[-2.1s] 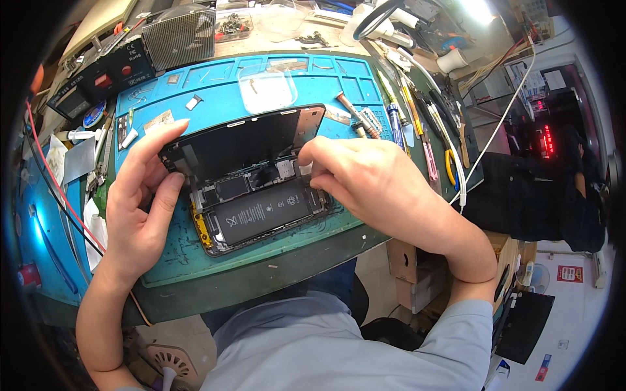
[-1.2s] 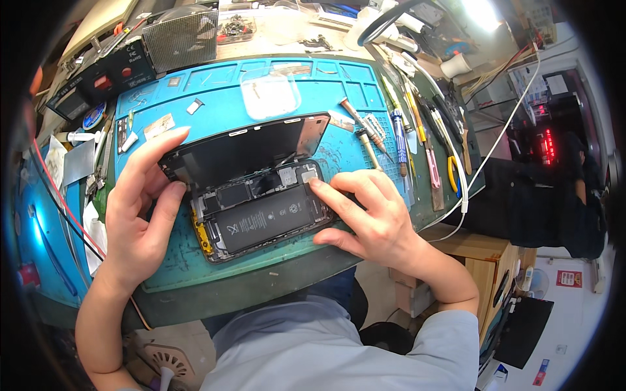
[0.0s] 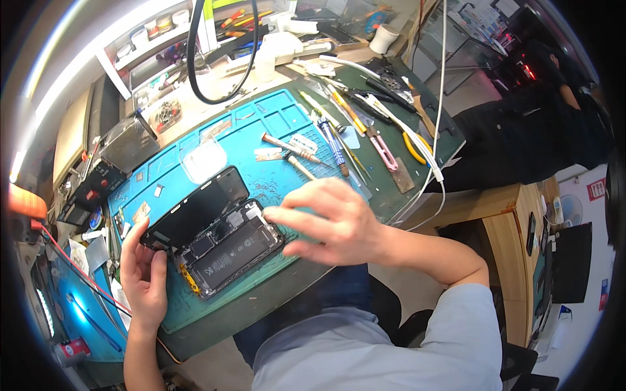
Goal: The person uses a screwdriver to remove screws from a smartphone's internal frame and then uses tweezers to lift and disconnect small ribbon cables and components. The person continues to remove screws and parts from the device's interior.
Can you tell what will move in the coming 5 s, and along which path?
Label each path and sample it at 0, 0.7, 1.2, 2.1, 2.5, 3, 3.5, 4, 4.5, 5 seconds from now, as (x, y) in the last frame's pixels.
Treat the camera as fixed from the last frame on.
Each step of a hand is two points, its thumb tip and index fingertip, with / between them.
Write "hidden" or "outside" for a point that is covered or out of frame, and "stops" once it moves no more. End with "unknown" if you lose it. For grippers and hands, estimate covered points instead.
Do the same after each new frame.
opened smartphone with hinged screen: (196, 209) (202, 210) (197, 214) (193, 216) stops
metal tweezers with yellow band: hidden (400, 131) (255, 304) (249, 297) (240, 287) (226, 280) (221, 269) (223, 268) (216, 268) (203, 257)
yellow tape strip: (190, 281) (190, 281) (190, 281) (190, 281) (190, 281) (185, 271) (181, 263) (184, 262) (180, 269) (222, 236)
left hand: (158, 251)/(143, 216) (168, 252)/(157, 216) (173, 250)/(163, 213) (173, 249)/(162, 212) (175, 249)/(164, 211) (176, 246)/(164, 209) stops
right hand: (290, 244)/(277, 211) (400, 152)/(400, 148) (251, 306)/(236, 297) (248, 303)/(233, 295) (242, 295)/(226, 287) (228, 283)/(210, 276) (227, 277)/(207, 268) (226, 275)/(207, 265) (218, 285)/(198, 279) (210, 263)/(188, 265)

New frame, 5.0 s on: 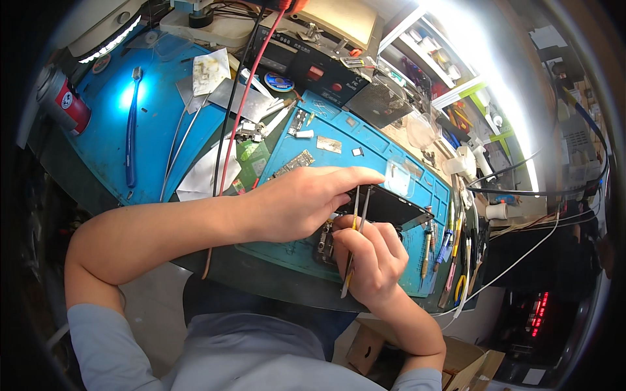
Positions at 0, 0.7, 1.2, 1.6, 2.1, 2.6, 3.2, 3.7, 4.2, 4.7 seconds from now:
opened smartphone with hinged screen: (393, 209) (385, 208) (371, 205) (361, 201) (356, 197) (355, 194) (355, 195) (372, 221) (381, 224) (384, 221)
metal tweezers with yellow band: (354, 235) (451, 281) (440, 298) (457, 271) (443, 297) (438, 296) (450, 325) (465, 278) (401, 174) (404, 163)
yellow tape strip: (388, 240) (445, 257) hidden hidden hidden (442, 289) (442, 287) hidden hidden hidden
left hand: (339, 199)/(379, 177) (330, 199)/(370, 180) (312, 189)/(349, 167) (304, 187)/(340, 160) (300, 183)/(330, 154) (302, 180)/(330, 150) (303, 182)/(330, 152) (324, 207)/(344, 198) (329, 217)/(354, 206) (334, 217)/(362, 208)
right hand: (342, 239)/(343, 229) (438, 269)/(452, 270) (442, 285)/(452, 281) (450, 269)/(460, 260) (436, 293)/(445, 286) (430, 297)/(443, 285) (444, 311)/(453, 307) (459, 260)/(464, 251) (392, 181)/(396, 167) (392, 179)/(397, 174)

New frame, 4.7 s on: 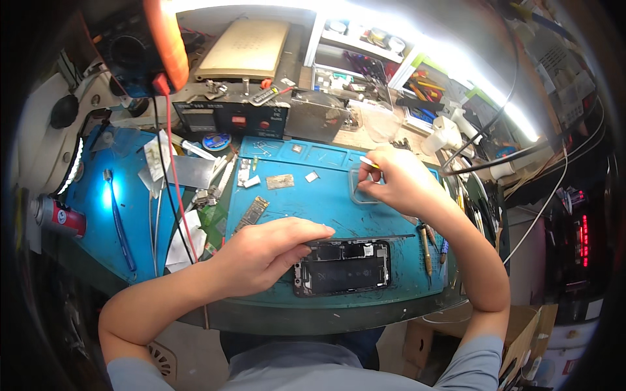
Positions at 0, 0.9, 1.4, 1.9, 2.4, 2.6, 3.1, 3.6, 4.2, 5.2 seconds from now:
opened smartphone with hinged screen: (354, 239) (340, 226) (345, 229) (344, 227) (341, 224) stops
metal tweezers with yellow band: (373, 165) (436, 195) (430, 285) (381, 298) (370, 290) (370, 289) (369, 290) (369, 290) (373, 295) (398, 287)
small metal bracket: hidden (415, 190) (404, 264) (361, 269) (351, 258) (348, 256) (349, 255) (348, 256) (353, 256) hidden
left hand: (303, 250)/(326, 234) (280, 229)/(300, 206) (283, 232)/(306, 203) (283, 235)/(302, 207) (283, 232)/(299, 201) (282, 229)/(299, 198) (281, 233)/(298, 201) (280, 234)/(296, 205) stops
right hand: (365, 185)/(370, 178) (424, 193)/(425, 188) (411, 265)/(415, 259) (373, 273)/(376, 265) (366, 269)/(368, 259) (363, 268)/(366, 257) (366, 267)/(366, 255) (365, 268)/(365, 255) (369, 265)/(367, 253) (397, 256)/(399, 243)

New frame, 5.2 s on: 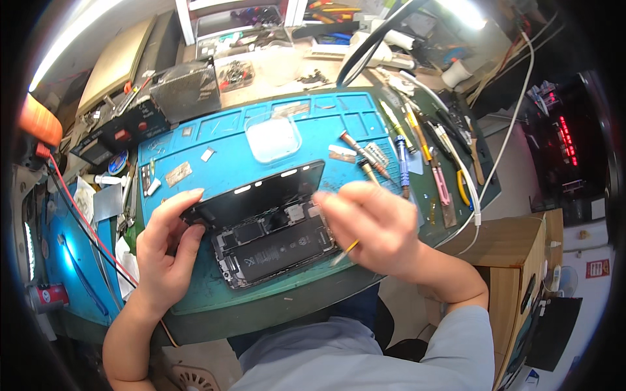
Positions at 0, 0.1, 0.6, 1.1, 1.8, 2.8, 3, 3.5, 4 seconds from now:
opened smartphone with hinged screen: (256, 197) (254, 197) (267, 208) (274, 200) (274, 201) (259, 197) (260, 197) (252, 199) (253, 199)
gold precision screwdriver: (369, 171) (369, 171) (369, 171) (350, 114) (327, 113) (339, 210) (296, 219) (283, 216) (279, 217)
left hand: (195, 230)/(195, 196) (196, 230)/(196, 198) (208, 240)/(218, 212) (204, 238)/(222, 213) (205, 244)/(226, 219) (234, 248)/(234, 230) (238, 255)/(232, 232) (236, 250)/(224, 237) (234, 248)/(224, 238)
right hand: (338, 209)/(330, 194) (375, 185)/(377, 160) (387, 181)/(390, 153) (342, 123)/(353, 85) (328, 120)/(337, 74) (349, 215)/(458, 113) (306, 224)/(369, 117) (288, 223)/(323, 132) (285, 225)/(318, 134)

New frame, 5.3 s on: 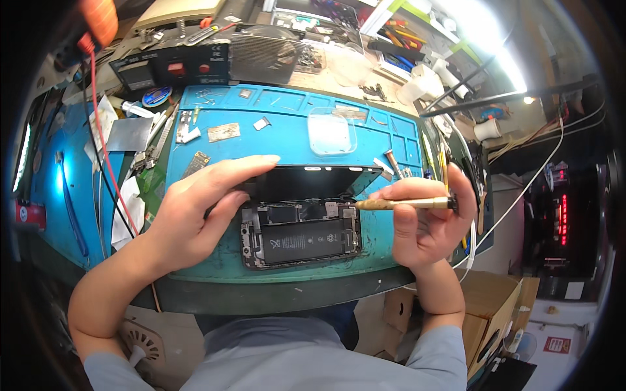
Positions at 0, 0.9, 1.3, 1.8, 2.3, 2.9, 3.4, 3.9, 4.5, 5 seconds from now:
opened smartphone with hinged screen: (309, 183) (283, 173) (285, 172) (274, 171) (282, 157) (267, 170) (306, 192) (314, 192) (312, 183) (307, 181)
gold precision screwdriver: (403, 204) (378, 204) (373, 208) (346, 216) (348, 215) (350, 213) (436, 148) (393, 138) (389, 206) (347, 210)
left hand: (234, 197)/(267, 164) (214, 191)/(226, 141) (217, 189)/(227, 138) (215, 188)/(224, 135) (211, 185)/(220, 133) (215, 186)/(225, 135) (225, 205)/(244, 181) (229, 209)/(258, 194) (257, 223)/(263, 198) (262, 224)/(259, 208)
right hand: (396, 210)/(452, 161) (357, 212)/(382, 156) (353, 214)/(378, 164) (343, 226)/(336, 186) (343, 227)/(336, 185) (347, 225)/(349, 176) (441, 152)/(465, 124) (391, 140)/(411, 113) (395, 217)/(452, 164) (345, 224)/(392, 175)

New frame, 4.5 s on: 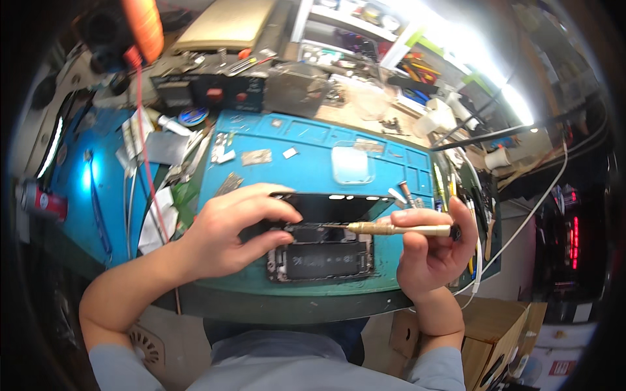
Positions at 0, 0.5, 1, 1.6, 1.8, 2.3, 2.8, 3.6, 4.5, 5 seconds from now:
opened smartphone with hinged screen: (335, 208) (331, 206) (331, 207) (332, 207) (331, 207) (332, 207) (330, 207) (332, 206) (297, 196) (298, 196)
gold precision screwdriver: (401, 230) (365, 232) (363, 235) (363, 236) (363, 237) (360, 239) (360, 240) (363, 241) (393, 224) (390, 223)
left hand: (283, 240)/(290, 219) (288, 241)/(287, 227) (286, 239)/(284, 228) (283, 238)/(284, 227) (286, 238)/(284, 228) (284, 236)/(284, 228) (284, 238)/(284, 229) (283, 238)/(284, 227) (250, 224)/(251, 213) (253, 225)/(253, 213)
right hand: (406, 240)/(456, 194) (362, 245)/(404, 203) (359, 249)/(401, 210) unknown

